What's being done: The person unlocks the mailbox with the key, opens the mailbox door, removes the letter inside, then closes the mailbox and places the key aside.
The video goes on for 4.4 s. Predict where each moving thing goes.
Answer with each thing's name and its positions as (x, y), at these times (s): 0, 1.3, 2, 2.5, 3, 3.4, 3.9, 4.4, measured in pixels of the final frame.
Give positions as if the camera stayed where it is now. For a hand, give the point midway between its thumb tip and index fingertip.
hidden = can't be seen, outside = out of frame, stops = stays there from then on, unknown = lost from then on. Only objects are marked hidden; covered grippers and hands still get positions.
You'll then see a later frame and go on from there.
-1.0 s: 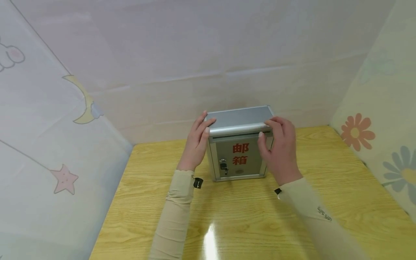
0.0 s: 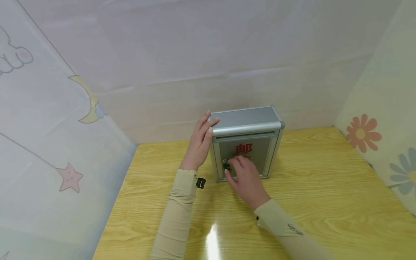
black-headed keys: (227, 166) (226, 165) (226, 165) (227, 169) (231, 175) (234, 178) (234, 180) hidden
right hand: (231, 168) (228, 169) (228, 167) (230, 172) (234, 178) (238, 183) (240, 181) (234, 154)

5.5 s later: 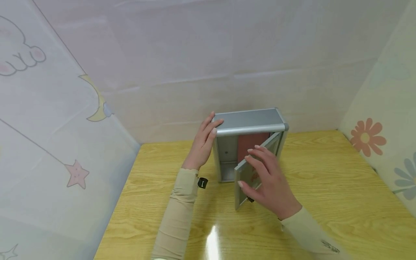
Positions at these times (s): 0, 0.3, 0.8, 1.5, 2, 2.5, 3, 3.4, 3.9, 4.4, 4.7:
pink envelope: (250, 144) (250, 144) (250, 144) (250, 144) (250, 144) (250, 144) (250, 144) (250, 144) (250, 144) (250, 144) (238, 142)
right hand: (248, 171) (264, 179) (297, 177) (334, 171) (346, 162) (347, 160) (316, 165) (265, 166) (247, 159) (251, 153) (250, 153)

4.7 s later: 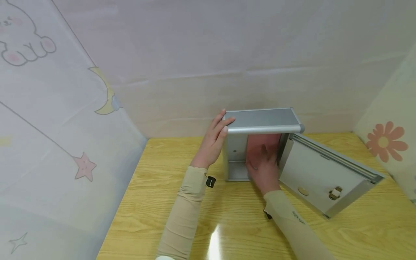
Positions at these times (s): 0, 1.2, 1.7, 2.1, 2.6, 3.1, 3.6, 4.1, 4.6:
pink envelope: (262, 147) (249, 150) (246, 153) (245, 154) (254, 154) (266, 160) (284, 180) (265, 208) (267, 215)
right hand: (260, 153) (263, 148) (261, 152) (260, 154) (269, 156) (285, 168) (286, 183) (265, 213) (262, 228)

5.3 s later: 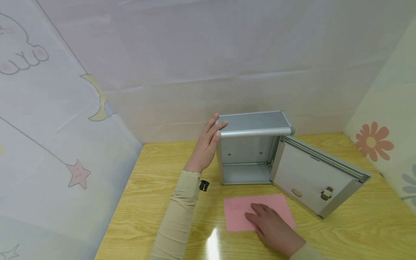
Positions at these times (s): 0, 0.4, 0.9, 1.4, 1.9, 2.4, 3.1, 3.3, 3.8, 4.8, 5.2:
pink envelope: (258, 212) (256, 207) stops
right hand: (254, 223) (251, 216) (250, 213) (253, 206) (279, 175) (306, 164) (310, 167) (305, 171) (282, 184) (247, 161) (243, 151)

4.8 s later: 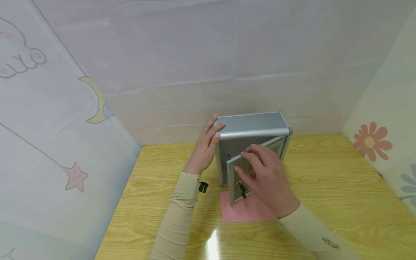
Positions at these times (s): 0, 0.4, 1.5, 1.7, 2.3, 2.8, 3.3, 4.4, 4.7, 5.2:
black-headed keys: (242, 189) (242, 189) (242, 189) (242, 189) (233, 169) (232, 168) (232, 168) (233, 170) stops
right hand: (245, 162) (241, 152) (241, 148) (243, 155) (238, 174) stops

